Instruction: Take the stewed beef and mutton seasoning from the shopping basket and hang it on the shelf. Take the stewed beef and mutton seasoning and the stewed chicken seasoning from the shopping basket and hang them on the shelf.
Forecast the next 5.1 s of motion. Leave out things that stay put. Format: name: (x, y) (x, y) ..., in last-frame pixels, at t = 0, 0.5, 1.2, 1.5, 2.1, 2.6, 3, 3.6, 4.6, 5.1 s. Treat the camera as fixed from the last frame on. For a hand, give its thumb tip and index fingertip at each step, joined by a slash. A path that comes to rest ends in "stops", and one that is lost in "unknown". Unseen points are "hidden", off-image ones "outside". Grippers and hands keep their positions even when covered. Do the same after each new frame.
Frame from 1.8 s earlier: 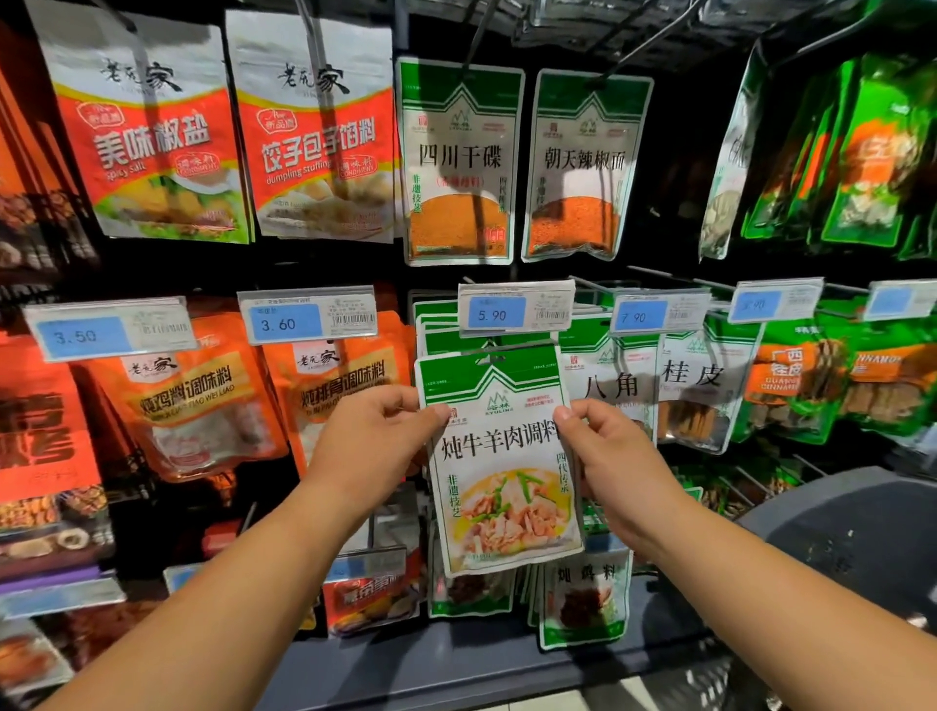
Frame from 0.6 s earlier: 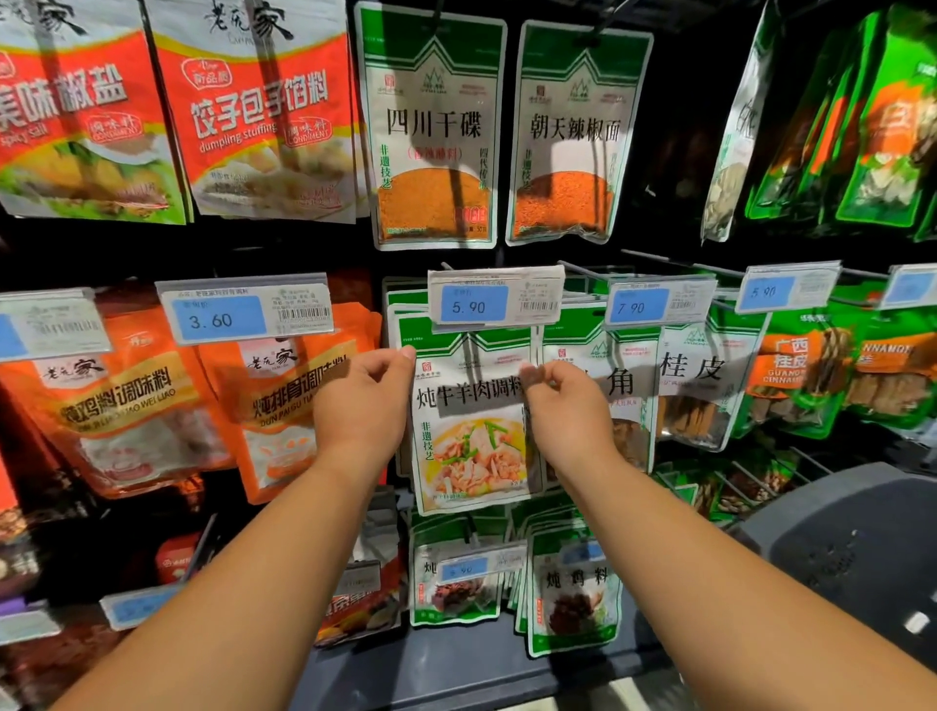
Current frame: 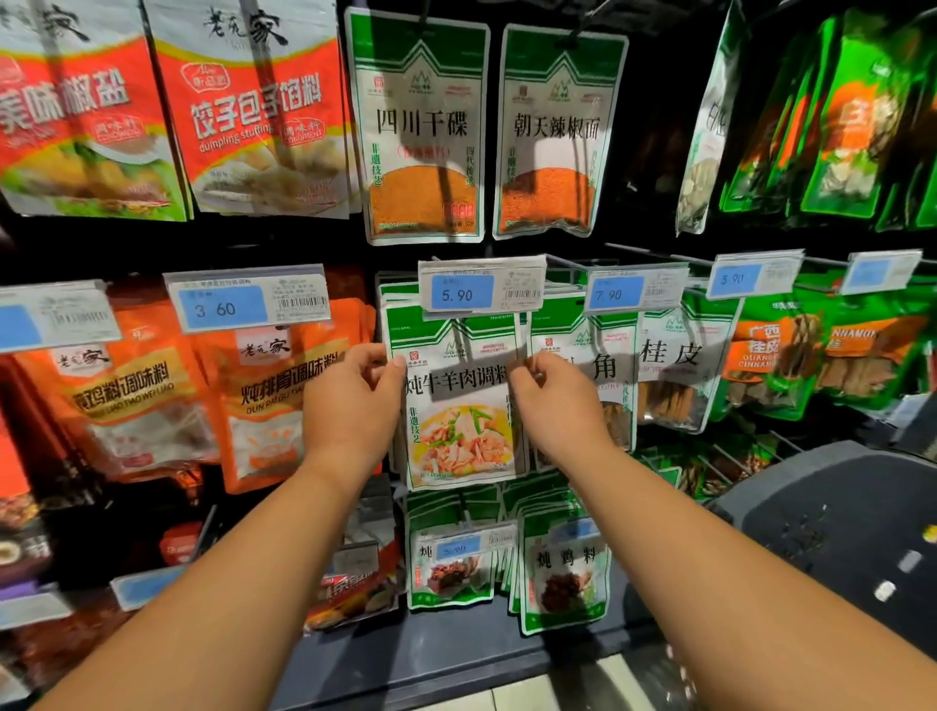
green-white beef and mutton seasoning packet: hidden hidden outside outside outside outside (901, 672) (909, 571) (872, 566) (867, 563)
green-white beef and mutton seasoning packet: hidden hidden hidden hidden hidden hidden (916, 694) (916, 694) outside outside
left hand: (397, 354)/(388, 353) (490, 414)/(470, 370) (902, 596)/(877, 536) (927, 590)/(919, 547) (909, 601)/(901, 571) (894, 605)/(892, 578) (887, 587)/(869, 564) (889, 564)/(882, 547) (851, 563)/(826, 551) (843, 558)/(818, 552)
right hand: (518, 365)/(522, 391) (602, 434)/(617, 382) outside (911, 686)/(917, 646) (847, 709)/outside outside outside (930, 608)/(899, 600) outside outside

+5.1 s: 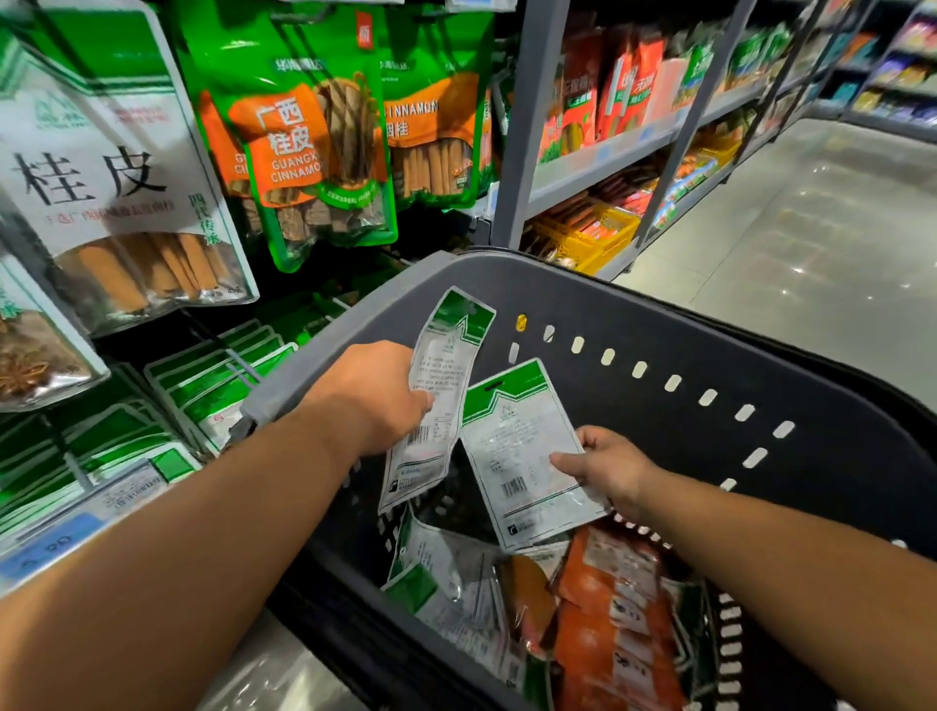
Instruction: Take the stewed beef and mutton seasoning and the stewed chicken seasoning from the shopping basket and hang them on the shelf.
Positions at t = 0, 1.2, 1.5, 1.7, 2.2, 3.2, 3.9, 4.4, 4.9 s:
green-white beef and mutton seasoning packet: (527, 452) (449, 375) (444, 380) (443, 378) (443, 378) (450, 358) hidden hidden hidden
green-white beef and mutton seasoning packet: (457, 572) (457, 572) (457, 572) (457, 572) (434, 543) (559, 406) (517, 376) (502, 373) (501, 343)
left hand: (433, 393)/(414, 396) (438, 365)/(430, 373) (438, 371)/(417, 381) (439, 371)/(417, 375) (439, 371)/(413, 377) (443, 347)/(447, 352) (460, 347)/(482, 340) (453, 347)/(465, 345) (488, 351)/(474, 383)
right hand: (548, 462)/(557, 455) (477, 415)/(486, 416) (483, 509)/(491, 508) (472, 536)/(469, 527) (472, 538)/(475, 534) (591, 418)/(579, 402) (521, 381)/(501, 377) (512, 371)/(529, 359) (436, 396)/(440, 354)

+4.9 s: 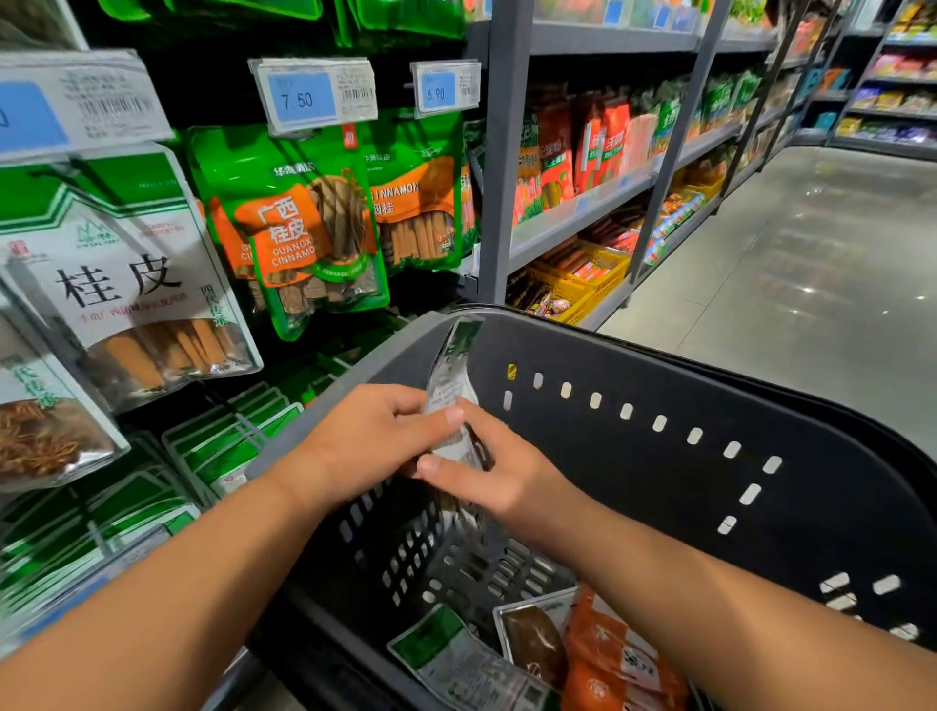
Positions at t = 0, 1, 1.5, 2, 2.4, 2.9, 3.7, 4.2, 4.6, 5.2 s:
green-white beef and mutton seasoning packet: hidden (481, 427) (463, 415) (458, 417) (461, 415) (461, 416) (460, 414) (460, 401) (369, 353) outside
green-white chicken seasoning packet: (468, 667) (468, 667) (468, 667) (468, 667) (468, 667) (477, 687) (490, 661) (563, 592) (585, 502) outside
left hand: (465, 407)/(456, 436) (477, 446)/(485, 406) (459, 444)/(455, 394) (460, 445)/(450, 399) (464, 444)/(456, 400) (464, 445)/(456, 401) (460, 444)/(457, 397) (456, 433)/(449, 381) (371, 387)/(353, 334) outside
right hand: (417, 452)/(425, 410) (531, 457)/(507, 423) (489, 513)/(477, 526) (488, 593)/(502, 642) (484, 619)/(501, 670) (461, 608)/(470, 682) (496, 631)/(502, 657) (568, 547)/(547, 533) (587, 459)/(557, 431) (338, 457)/(303, 401)

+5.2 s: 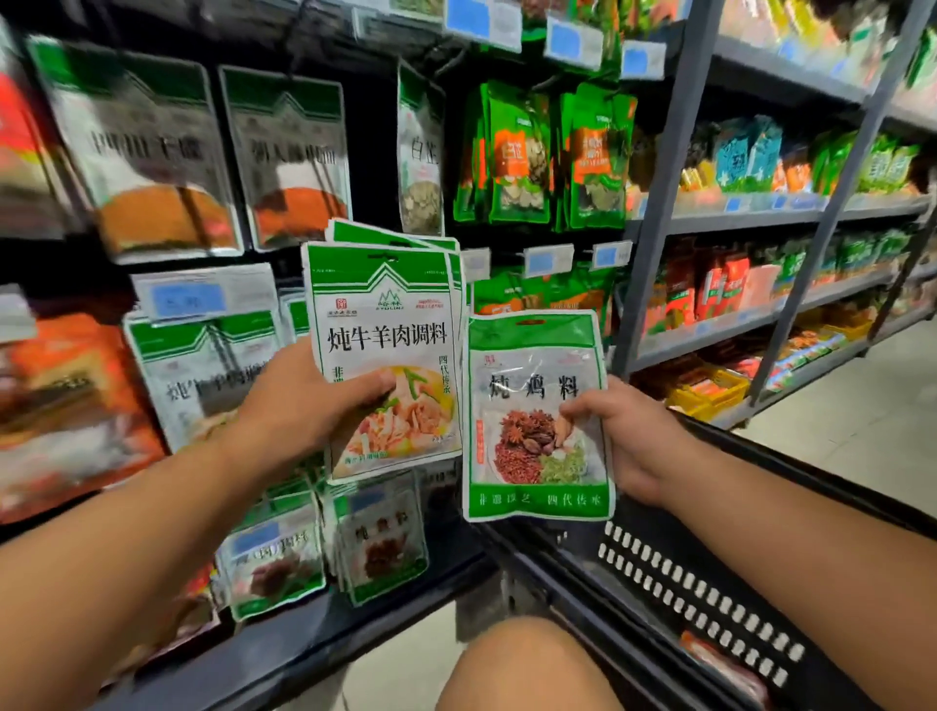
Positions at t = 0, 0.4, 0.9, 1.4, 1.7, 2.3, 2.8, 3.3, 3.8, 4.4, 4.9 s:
green-white beef and mutton seasoning packet: (385, 361) (251, 411) (228, 498) (254, 534) (245, 517) (253, 511) (251, 511) (255, 509) (254, 511) (252, 522) (245, 488)
green-white chicken seasoning packet: (536, 415) (409, 445) (375, 540) (396, 584) (390, 571) (402, 578) (400, 574) (399, 560) (392, 538) (378, 539) (336, 559)
left hand: (392, 377)/(381, 359) (259, 436)/(249, 407) (232, 522)/(231, 485) (252, 558)/(251, 522) (256, 544)/(246, 506) (246, 534)/(253, 500) (251, 532)/(255, 498) (250, 531)/(256, 498) (250, 533)/(254, 498) (254, 543)/(260, 505) (237, 513)/(241, 475)
right hand: (562, 415)/(550, 391) (436, 411)/(422, 402) (398, 505)/(390, 485) (403, 563)/(397, 542) (402, 555)/(392, 540) (407, 547)/(402, 536) (406, 542)/(399, 525) (399, 524)/(402, 514) (405, 507)/(420, 530) (393, 510)/(405, 528) (306, 437)/(339, 460)

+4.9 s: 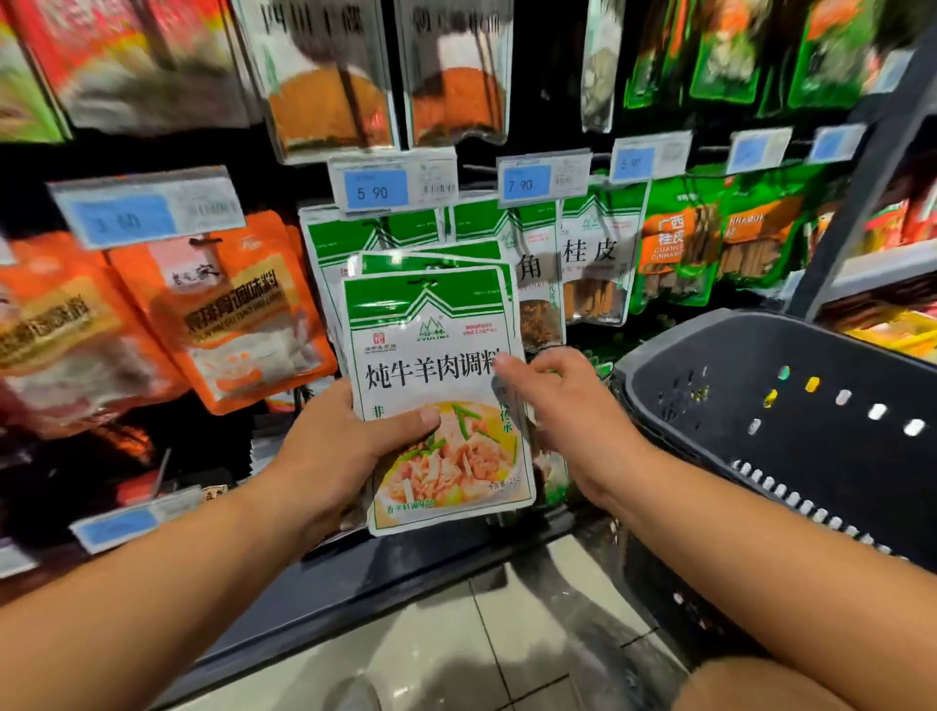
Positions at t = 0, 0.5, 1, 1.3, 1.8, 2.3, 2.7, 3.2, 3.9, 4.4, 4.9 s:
green-white beef and mutton seasoning packet: (436, 399) (402, 328) (393, 355) (365, 366) (388, 390) (440, 343) (417, 332) (418, 329) (409, 323) (405, 311) (403, 299)
green-white beef and mutton seasoning packet: hidden hidden hidden hidden (217, 366) (196, 314) (223, 322) (224, 320) (201, 320) (218, 320) (266, 340)
left hand: (433, 423)/(429, 385) (386, 332)/(375, 301) (293, 320)/(327, 309) (250, 344)/(281, 322) (170, 365)/(207, 347) (109, 313)/(152, 298) (153, 326)/(185, 303) (155, 325)/(184, 302) (127, 328)/(157, 307) (159, 328)/(184, 307) (208, 335)/(233, 315)
right hand: (499, 349)/(520, 378) (440, 286)/(503, 316) (445, 300)/(457, 281) (412, 297)/(425, 304) (432, 328)/(432, 328) (475, 301)/(484, 290) (459, 304)/(462, 292) (458, 291)/(466, 280) (439, 288)/(452, 279) (439, 283)/(443, 296) (416, 277)/(409, 302)

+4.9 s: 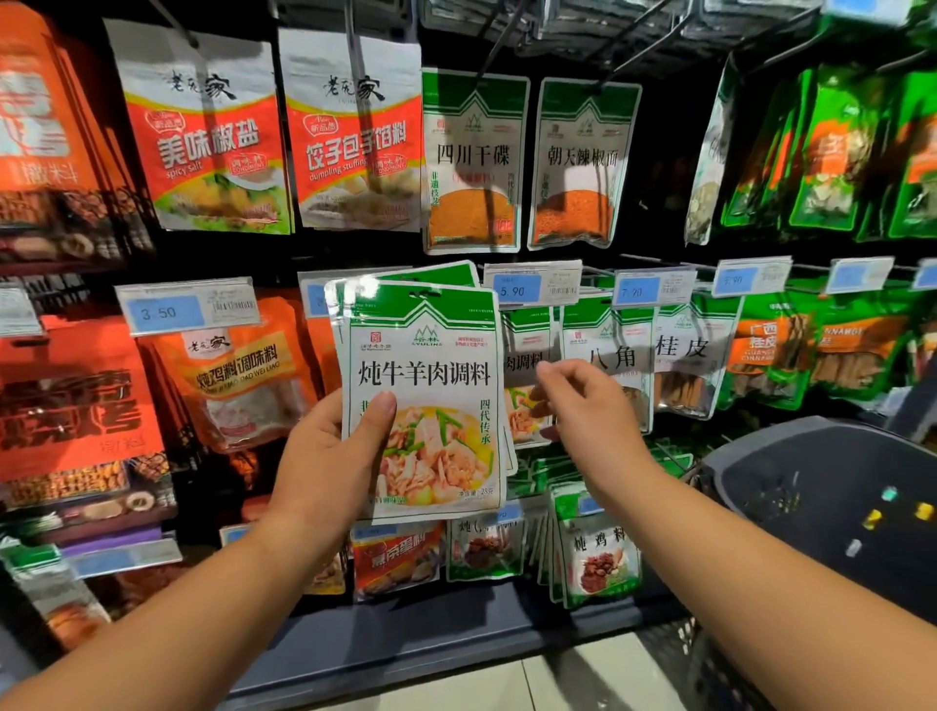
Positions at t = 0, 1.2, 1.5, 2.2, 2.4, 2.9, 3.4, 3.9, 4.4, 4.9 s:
green-white beef and mutton seasoning packet: (425, 402) (530, 404) (523, 394) (519, 391) (522, 382) (543, 379) hidden hidden hidden hidden
green-white beef and mutton seasoning packet: hidden (405, 360) (408, 364) (406, 366) (408, 369) (438, 400) (502, 423) (507, 404) (510, 394) (497, 386)
left hand: (391, 394)/(401, 378) (388, 386)/(384, 362) (389, 391)/(385, 367) (392, 392)/(386, 370) (391, 396)/(389, 373) (422, 424)/(412, 395) (462, 430)/(473, 417) (464, 396)/(472, 415) (460, 380)/(445, 431) (451, 367)/(435, 417)
right hand: (541, 362)/(531, 381) (540, 365)/(557, 346) (538, 349)/(556, 335) (551, 347)/(573, 374) (550, 346)/(571, 371) (556, 350)/(573, 347) (560, 380)/(558, 402) (561, 353)/(563, 345) (559, 347)/(559, 379) (543, 352)/(538, 363)

